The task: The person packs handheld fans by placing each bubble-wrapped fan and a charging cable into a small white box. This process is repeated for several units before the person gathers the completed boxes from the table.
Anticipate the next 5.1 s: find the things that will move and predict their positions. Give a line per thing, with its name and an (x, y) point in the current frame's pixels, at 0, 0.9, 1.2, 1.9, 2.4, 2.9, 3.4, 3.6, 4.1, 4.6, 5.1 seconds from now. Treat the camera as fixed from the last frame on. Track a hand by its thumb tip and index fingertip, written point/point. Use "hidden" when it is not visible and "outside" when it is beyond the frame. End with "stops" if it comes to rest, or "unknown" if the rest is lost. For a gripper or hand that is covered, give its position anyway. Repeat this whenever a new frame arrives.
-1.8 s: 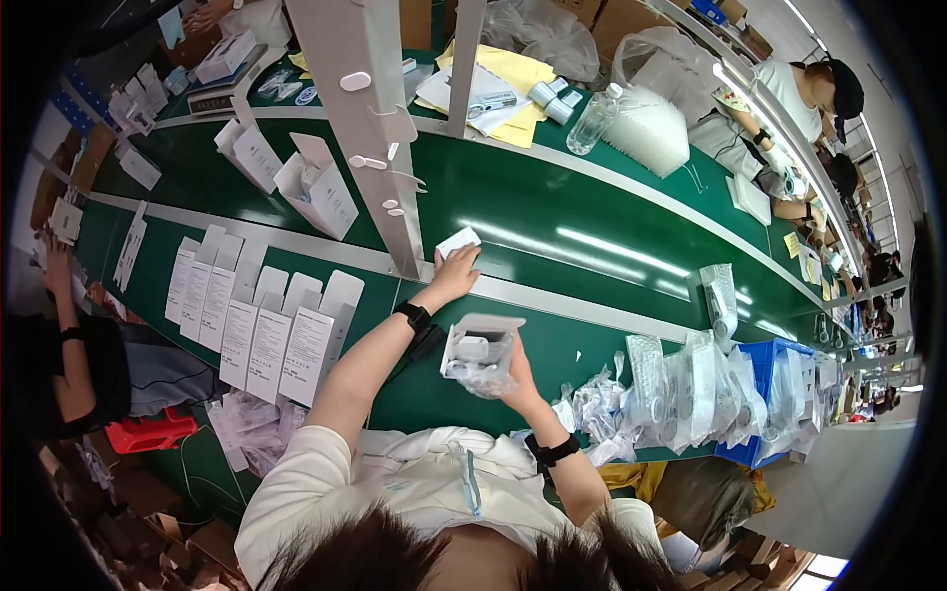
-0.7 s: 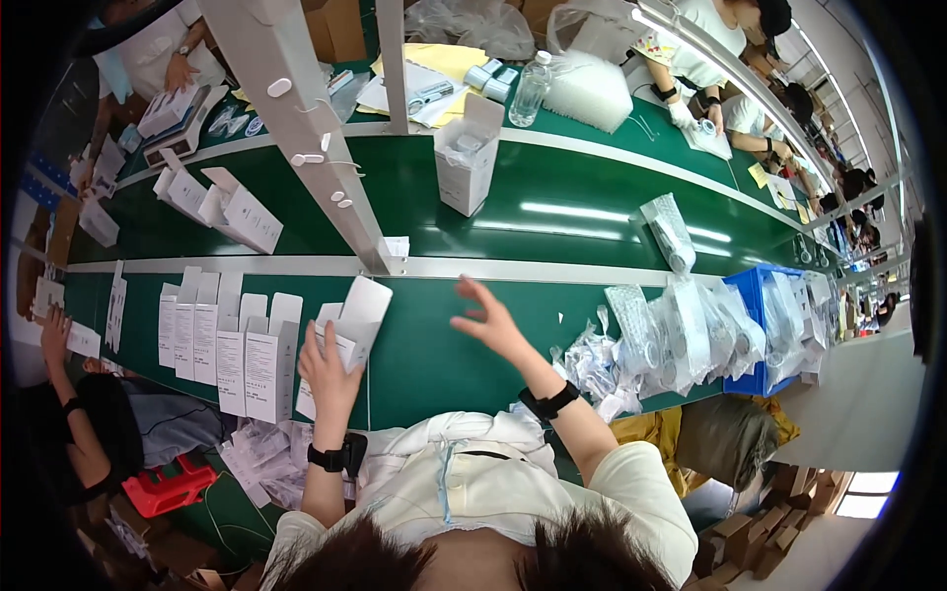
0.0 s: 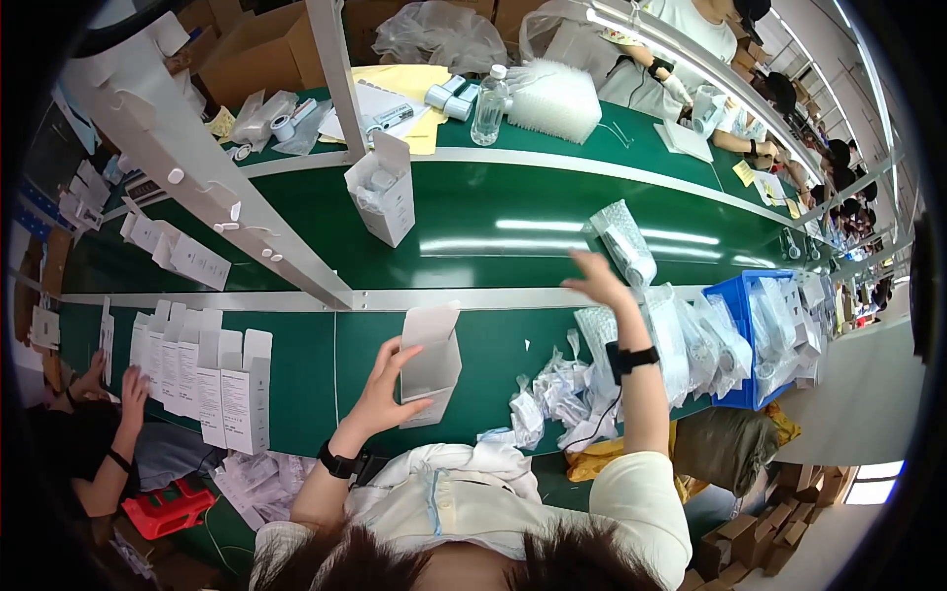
small white box: (429, 368) (441, 321) (418, 333) (396, 369) (376, 387) (355, 384) (357, 390) (381, 330) (304, 268) stops
small white box: (247, 399) (247, 399) (247, 399) (247, 399) (247, 399) (247, 399) (295, 397) (340, 389) (379, 397) (431, 314) (404, 343)
bubble-wrapped handheld fan: (623, 244) (572, 268) (462, 329) (404, 366) (398, 372) hidden hidden hidden hidden hidden hidden
bubble-wrapped handheld fan: hidden (613, 272) (613, 272) (613, 272) (613, 272) (613, 272) (613, 272) (613, 272) (613, 272) (559, 251) (370, 406)
bagged charging cable: hidden hidden hidden (563, 363) (529, 339) (399, 379) (412, 360) (415, 324) hidden hidden hidden
left hand: (428, 405)/(419, 346) (453, 358)/(427, 321) (455, 355)/(412, 328) (412, 391)/(381, 351) (409, 370)/(397, 356) (385, 348)/(381, 344) (312, 398)/(283, 365) (355, 409)/(331, 365) (387, 411)/(380, 363) (438, 362)/(429, 319) (437, 362)/(403, 331)
right hand: (564, 290)/(565, 254) (585, 261)/(612, 230) (468, 314)/(519, 291) (564, 372)/(567, 356) (526, 336)/(533, 324) (418, 393)/(404, 381) (423, 388)/(435, 325) (415, 351)/(438, 283) (549, 274)/(563, 231) (605, 286)/(616, 270) (487, 334)/(497, 310)

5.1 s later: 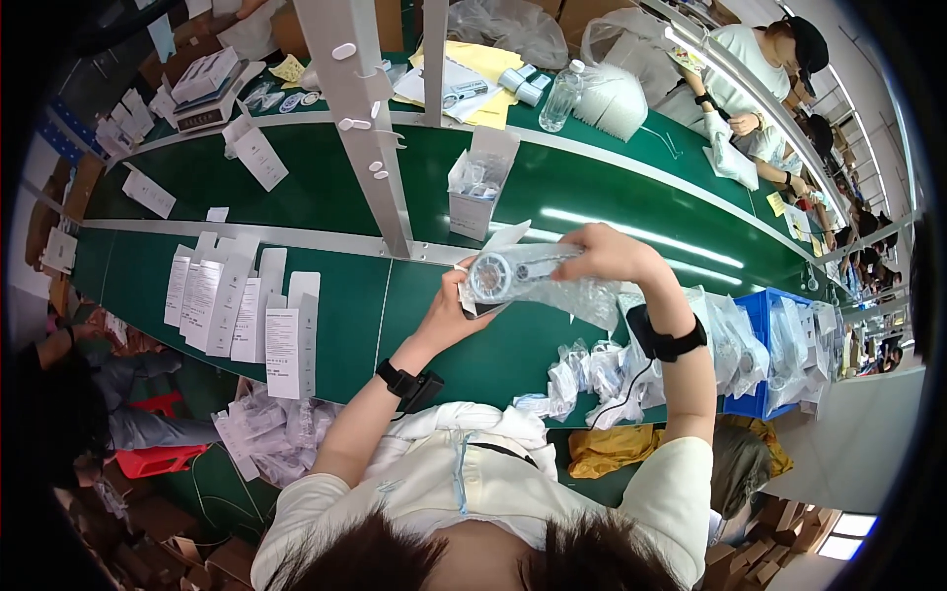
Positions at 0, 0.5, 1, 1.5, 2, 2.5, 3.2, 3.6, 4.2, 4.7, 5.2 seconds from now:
small white box: (484, 281) (451, 285) (439, 308) (438, 306) (439, 288) (621, 186) (575, 180) stops
small white box: (291, 344) (291, 344) (291, 344) (291, 344) (303, 331) (451, 322) (502, 277) (494, 289) (484, 294) (477, 306) (469, 309)
bubble-wrapped handheld fan: (536, 278) (458, 290) (437, 313) hidden hidden hidden hidden hidden hidden hidden hidden
bubble-wrapped handheld fan: (641, 337) (641, 337) (641, 337) (641, 337) (641, 337) (641, 337) (642, 320) (549, 269) (477, 294) (472, 305) hidden
bagged charging cable: hidden hidden (572, 358) (429, 310) (427, 301) hidden hidden hidden hidden hidden hidden
bagged charging cable: hidden hidden hidden hidden hidden hidden hidden hidden hidden (598, 332) (460, 327)
left hand: (493, 316)/(468, 279) (455, 322)/(421, 277) (439, 322)/(430, 305) (422, 296)/(416, 293) (314, 360)/(291, 318) (442, 349)/(438, 289) (485, 311)/(480, 259) (501, 317)/(470, 284) (478, 330)/(450, 289) (459, 318)/(454, 309) (455, 298)/(450, 291)
right hand: (560, 284)/(566, 267) (486, 293)/(481, 265) (558, 374)/(568, 351) (440, 337)/(433, 316) (443, 330)/(466, 265) (579, 222)/(621, 193) (654, 301)/(673, 281) (577, 262)/(611, 258) (545, 317)/(550, 293) (594, 331)/(596, 323) (479, 323)/(480, 319)

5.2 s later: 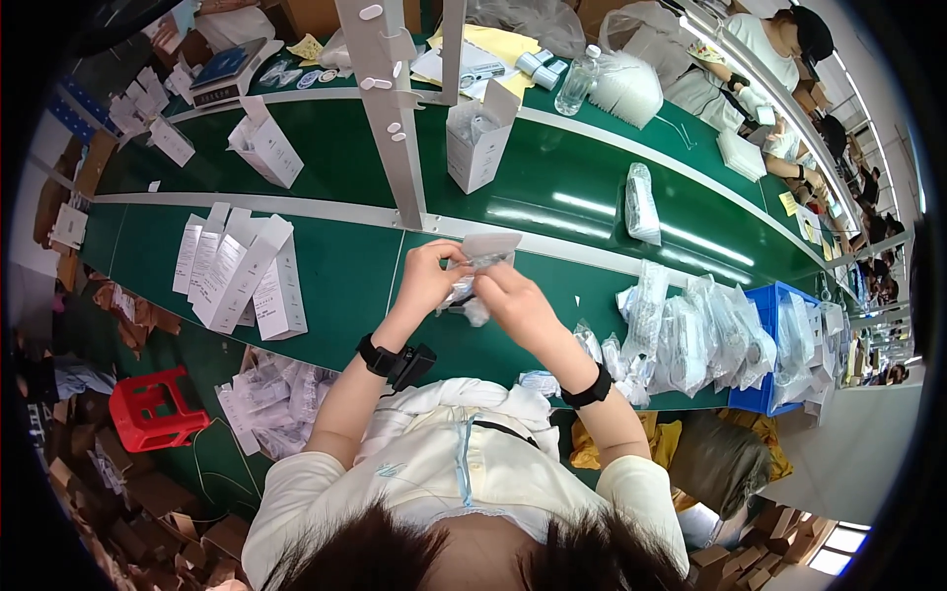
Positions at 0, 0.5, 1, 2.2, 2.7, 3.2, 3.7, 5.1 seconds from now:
small white box: (481, 269) (427, 267) (464, 226) (349, 89) stops
small white box: (241, 275) (241, 275) (263, 261) (486, 238) (489, 255) (478, 263) (481, 267) (528, 131)
small white box: (280, 295) (280, 295) (280, 295) (280, 295) (280, 295) (280, 295) (280, 295) (386, 300)
bubble-wrapped handheld fan: (641, 204) (641, 204) (641, 204) (610, 170) (552, 205) (482, 269) (481, 266) hidden
bagged charging cable: (471, 295) (479, 276) (489, 269) hidden hidden hidden hidden hidden
bagged charging cable: hidden hidden hidden hidden (637, 289) (627, 306) (542, 272) hidden
left hand: (466, 269)/(462, 262) (424, 269)/(422, 250) (260, 315)/(228, 263) (475, 286)/(472, 227) (500, 289)/(474, 243) (468, 309)/(445, 257) (470, 275)/(462, 265) (371, 290)/(336, 265)
right hand: (490, 292)/(491, 288) (472, 315)/(473, 289) (485, 301)/(517, 242) (610, 200)/(638, 180) (523, 253)/(563, 227) (633, 299)/(626, 282) (559, 266)/(576, 240) (626, 241)/(654, 224)

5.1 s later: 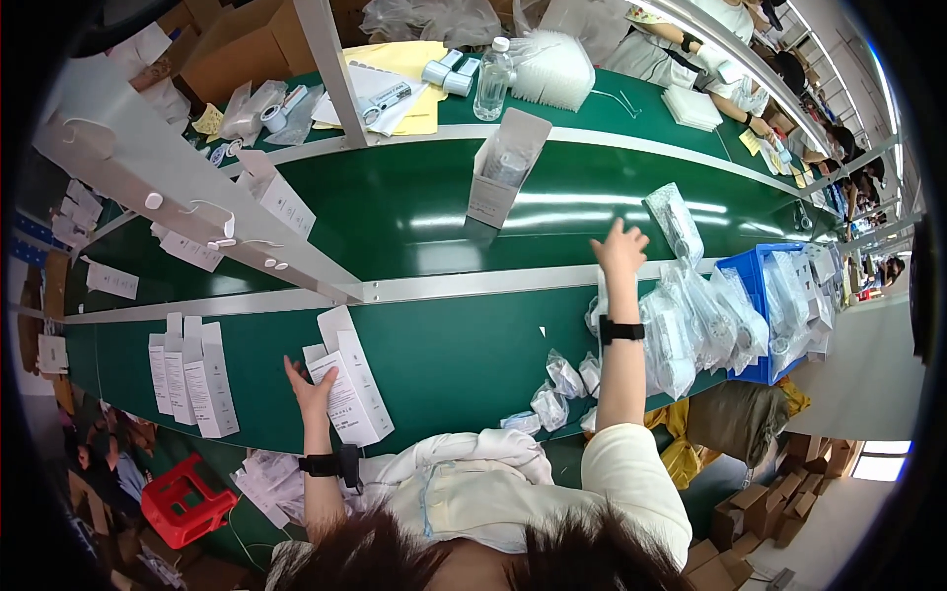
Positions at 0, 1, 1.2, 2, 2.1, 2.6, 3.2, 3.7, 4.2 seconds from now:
small white box: (349, 384) (447, 331) (439, 331) (448, 335) (446, 335) (427, 344) (422, 362) (398, 372) (397, 373)
bubble-wrapped handheld fan: hidden (624, 316) (516, 334) (506, 332) (505, 329) (431, 341) (424, 356) hidden hidden
bagged charging cable: hidden hidden (596, 340) (596, 340) (596, 340) (596, 340) (468, 361) (433, 356) (433, 350)
left hand: (335, 371)/(295, 352) (462, 354)/(429, 317) (469, 348)/(427, 315) (480, 348)/(435, 332) (479, 345)/(433, 330) (444, 366)/(398, 336) (419, 345)/(409, 341) (414, 346)/(406, 331) (226, 394)/(195, 383)
right hand: (589, 246)/(616, 220) (645, 272)/(673, 231) (568, 284)/(617, 255) (511, 301)/(576, 289) (509, 295)/(574, 284) (550, 296)/(560, 273) (482, 359)/(485, 343) (449, 379)/(436, 363) (458, 394)/(436, 368)

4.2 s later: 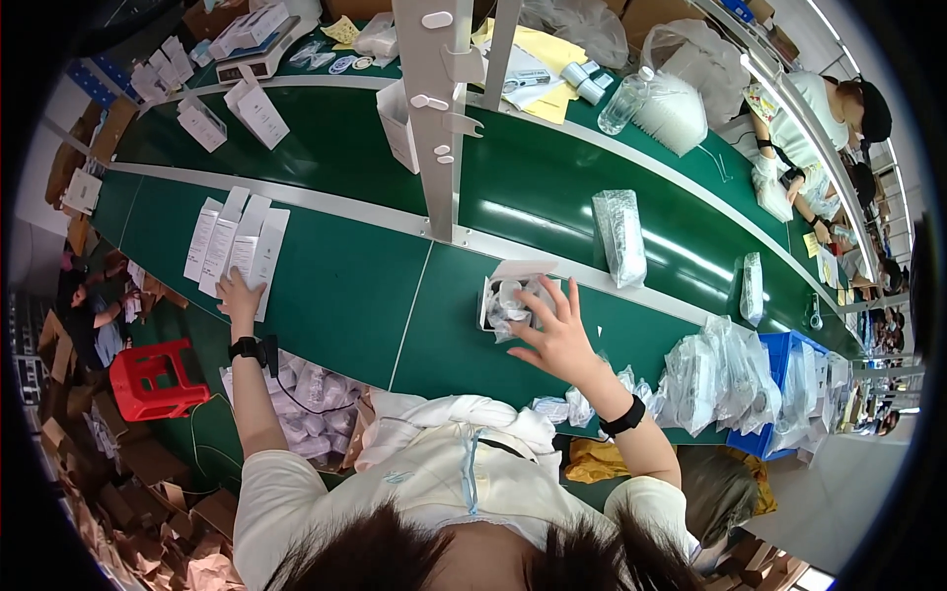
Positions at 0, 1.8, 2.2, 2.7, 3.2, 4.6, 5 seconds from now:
small white box: (518, 298) (419, 155) (419, 155) (419, 155) (351, 131) (316, 122) (316, 122)
small white box: (257, 263) (557, 292) (522, 303) (507, 312) (501, 311) (506, 318) (506, 318)
bubble-wrapped handheld fan: (620, 236) (634, 303) (548, 268) (508, 318) (504, 316) (513, 324) (513, 324)
left hand: (259, 287)/(232, 265) (528, 331)/(543, 274) (530, 325)/(510, 274) (446, 295)/(426, 252) (381, 128)/(359, 135) (370, 295)/(360, 264) (385, 328)/(392, 308)
right hand: (517, 356)/(510, 323) (663, 295)/(662, 278) (549, 295)/(583, 271) (497, 349)/(523, 308) (491, 352)/(511, 315) (573, 433)/(615, 397) (567, 381)/(577, 359)

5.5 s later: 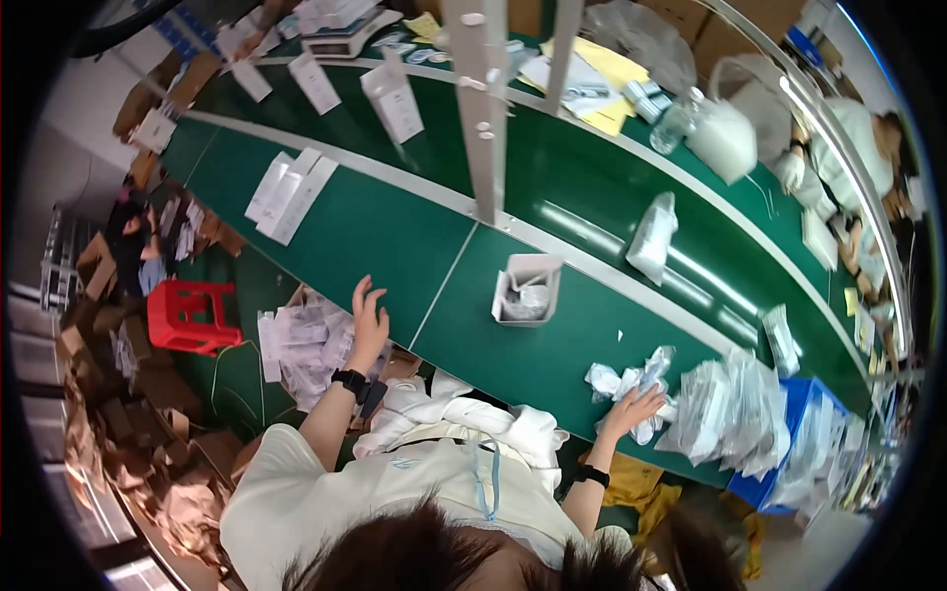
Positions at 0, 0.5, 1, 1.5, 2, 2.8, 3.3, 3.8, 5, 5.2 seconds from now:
small white box: (527, 290) (527, 290) (522, 298) (517, 289) (527, 294) (534, 287) (676, 188) (582, 168) stops
small white box: (297, 199) (300, 207) (360, 254) (397, 283) (397, 283) (397, 283) (397, 283) (411, 272) (476, 273) (470, 252)
small white box: (269, 186) (275, 186) (333, 224) (368, 257) stops
bubble-wrapped handheld fan: (653, 236) (653, 236) (653, 236) (653, 236) (653, 236) (545, 178) (555, 278) (574, 367) stops
bubble-wrapped handheld fan: (780, 340) (780, 340) (780, 340) (780, 340) (780, 340) (780, 340) (780, 340) (705, 290) (631, 310) (629, 311)
bagged charging cable: (658, 362) (658, 362) (658, 362) (658, 362) (651, 317) (534, 295) hidden hidden hidden hidden
left hand: (378, 311)/(380, 291) (282, 204)/(255, 189) (343, 254)/(313, 221) (481, 312)/(474, 275) (512, 297)/(508, 287) (546, 213)/(545, 190) (564, 309)/(571, 275) (423, 278)/(420, 246) (489, 294)/(470, 235) (478, 303)/(475, 251)
right hand: (636, 390)/(657, 387) (626, 402)/(649, 399) (516, 340)/(569, 283) (622, 343)/(638, 315) (647, 331)/(662, 321) (519, 326)/(563, 274) (647, 224)/(690, 208) (692, 299)/(705, 268) (651, 310)/(677, 294) (645, 310)/(672, 292)

